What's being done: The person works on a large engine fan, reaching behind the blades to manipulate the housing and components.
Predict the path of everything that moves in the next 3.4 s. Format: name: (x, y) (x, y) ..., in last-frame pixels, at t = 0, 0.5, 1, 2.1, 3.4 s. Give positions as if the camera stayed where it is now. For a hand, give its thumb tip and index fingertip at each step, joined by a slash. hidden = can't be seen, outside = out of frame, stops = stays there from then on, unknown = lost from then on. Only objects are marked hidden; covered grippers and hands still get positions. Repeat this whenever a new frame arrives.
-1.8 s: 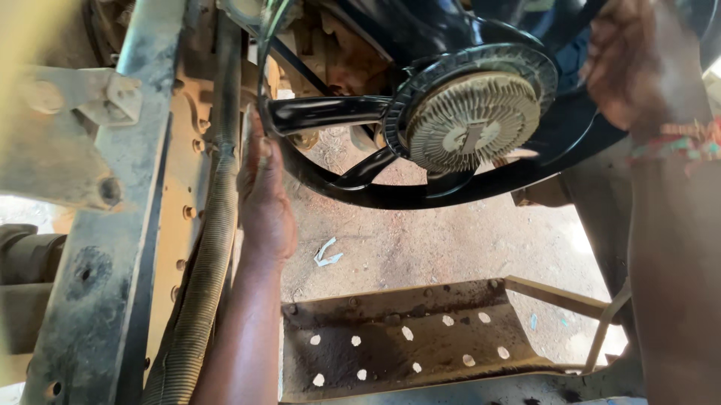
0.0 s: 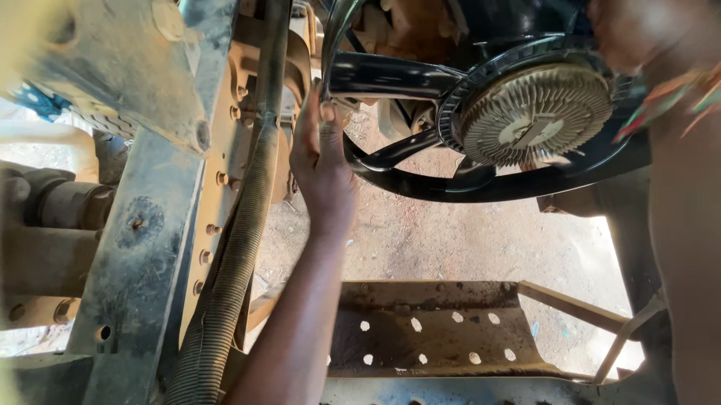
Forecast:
black engine fan with finned metal hub: (534, 115) (534, 116) (537, 115) (550, 110) (557, 111)
left hand: (332, 112)/(316, 84) (335, 121)/(316, 93) (337, 120)/(313, 80) (338, 120)/(319, 70) (352, 118)/(328, 66)

